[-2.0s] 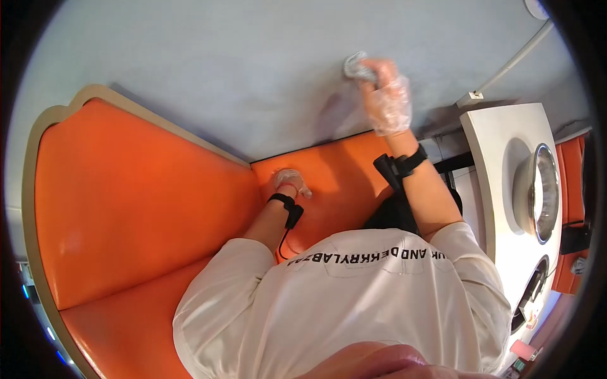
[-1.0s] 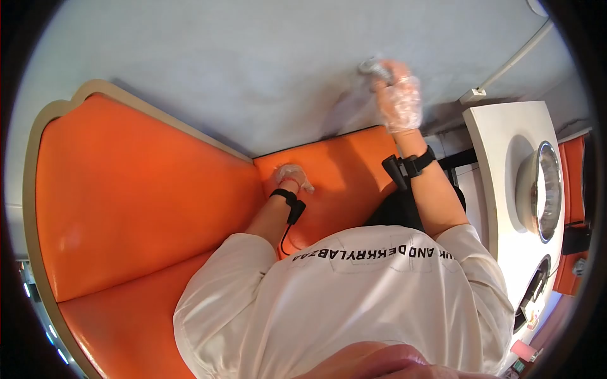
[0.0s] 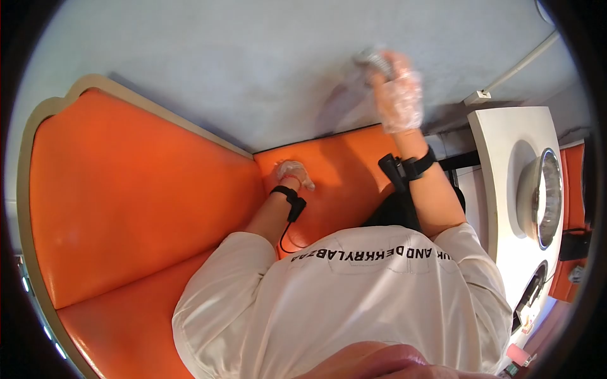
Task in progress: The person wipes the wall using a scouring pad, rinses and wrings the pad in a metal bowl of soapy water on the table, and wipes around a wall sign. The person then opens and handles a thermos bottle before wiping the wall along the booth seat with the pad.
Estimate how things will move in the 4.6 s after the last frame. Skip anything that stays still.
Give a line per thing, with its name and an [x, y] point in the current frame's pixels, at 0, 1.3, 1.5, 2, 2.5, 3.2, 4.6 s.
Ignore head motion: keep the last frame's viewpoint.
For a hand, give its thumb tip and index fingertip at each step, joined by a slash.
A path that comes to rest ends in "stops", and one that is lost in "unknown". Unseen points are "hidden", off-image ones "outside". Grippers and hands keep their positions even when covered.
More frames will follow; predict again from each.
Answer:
grey scouring pad: [374, 63] [470, 52] [403, 66] [424, 58] [450, 57] [386, 101] [450, 22]
right hand: [377, 69]/[383, 54] [470, 52]/[479, 53] [396, 72]/[407, 64] [418, 60]/[429, 54] [442, 58]/[458, 55] [393, 101]/[402, 93] [459, 43]/[466, 22]

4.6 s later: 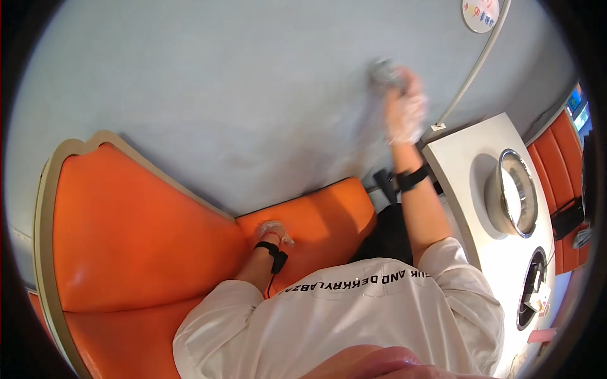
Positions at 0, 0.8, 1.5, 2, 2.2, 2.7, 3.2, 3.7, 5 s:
grey scouring pad: [384, 75] [433, 163] [534, 216] [523, 190] [506, 208] [517, 207] [507, 218] [510, 219] [553, 192]
left hand: [289, 244]/[276, 239] [286, 243]/[273, 237] [468, 171]/[459, 169] [498, 175]/[487, 171] [500, 175]/[489, 172] [503, 200]/[495, 206] [512, 218]/[503, 222] [501, 221]/[493, 218] [550, 184]/[548, 192]
right hand: [394, 91]/[398, 70] [437, 167]/[441, 150] [538, 219]/[541, 207] [526, 200]/[523, 191] [510, 212]/[506, 211] [524, 202]/[519, 203] [509, 215]/[504, 214] [514, 215]/[509, 216] [551, 190]/[553, 171]

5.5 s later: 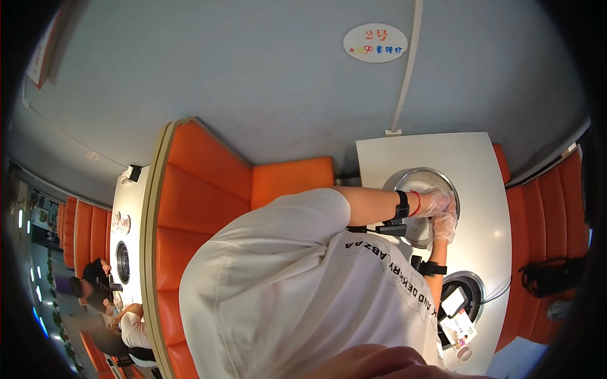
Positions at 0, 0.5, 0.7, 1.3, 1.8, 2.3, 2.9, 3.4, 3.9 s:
grey scouring pad: [446, 208] [443, 215] [437, 212] [444, 212] [426, 223] [425, 138] [362, 44] [364, 54] [370, 37]
left hand: [445, 203]/[444, 210] [434, 197]/[439, 194] [438, 202]/[434, 206] [431, 182]/[430, 181] [354, 58]/[356, 56] [291, 2]/outside [282, 6]/outside stops
right hand: [436, 206]/[449, 192] [443, 219]/[450, 208] [438, 210]/[447, 197] [440, 213]/[449, 207] [420, 221]/[431, 222] [422, 133]/[433, 134] [360, 41]/[370, 37] [363, 50]/[370, 47] [365, 36]/[373, 34]

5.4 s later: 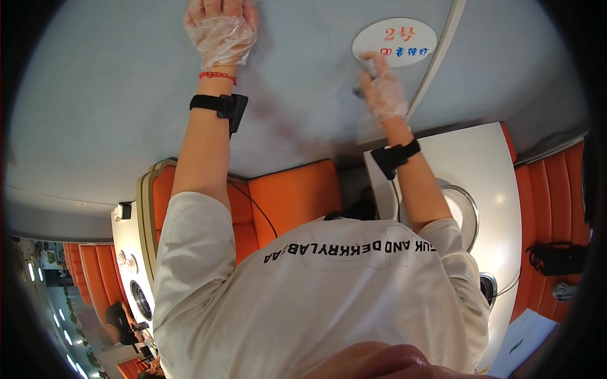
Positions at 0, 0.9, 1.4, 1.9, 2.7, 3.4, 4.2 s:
grey scouring pad: [367, 72] [381, 61] [424, 32] [412, 51] [355, 52] outside outside
right hand: [360, 71]/[366, 64] [375, 41]/[398, 39] [416, 33]/[428, 28] [411, 56]/[417, 45] [357, 57]/[349, 41] outside outside

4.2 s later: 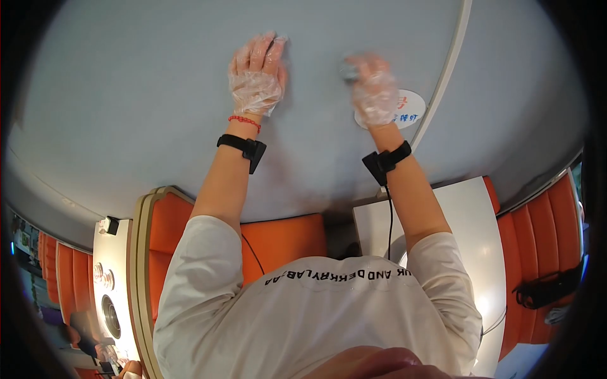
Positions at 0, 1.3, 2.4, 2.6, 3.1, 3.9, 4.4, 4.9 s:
grey scouring pad: [351, 69] [433, 143] outside outside outside outside hidden outside
left hand: [278, 62]/[283, 41] [449, 151]/[420, 132] outside outside outside outside unknown
right hand: [365, 75]/[351, 59] [433, 206]/[451, 170] [429, 193]/[428, 186] [433, 201]/[430, 193] [426, 196]/[424, 190] [421, 195]/[417, 190] [430, 195]/[427, 189] [411, 197]/[408, 191]

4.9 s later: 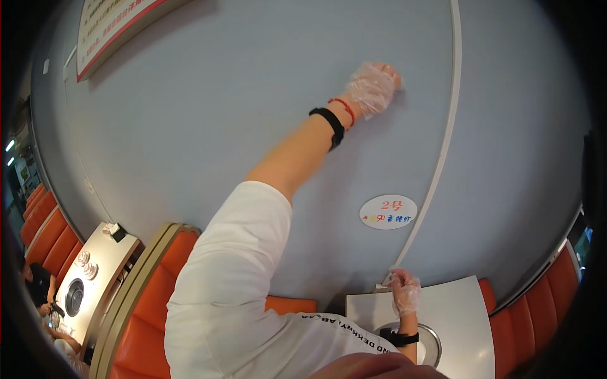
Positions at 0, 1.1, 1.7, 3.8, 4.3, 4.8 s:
grey scouring pad: [389, 81] [415, 82] [418, 71] hidden hidden hidden
left hand: [390, 86]/[390, 84] [402, 80]/[402, 79] [406, 65]/[405, 67] [440, 102]/[433, 97] [444, 48]/[434, 51] [428, 13]/[420, 19]
right hand: [395, 277]/[394, 273] [417, 294]/[415, 292] [418, 288]/[416, 286] [475, 305]/[464, 288] [451, 330]/[439, 341] [449, 322]/[440, 331]

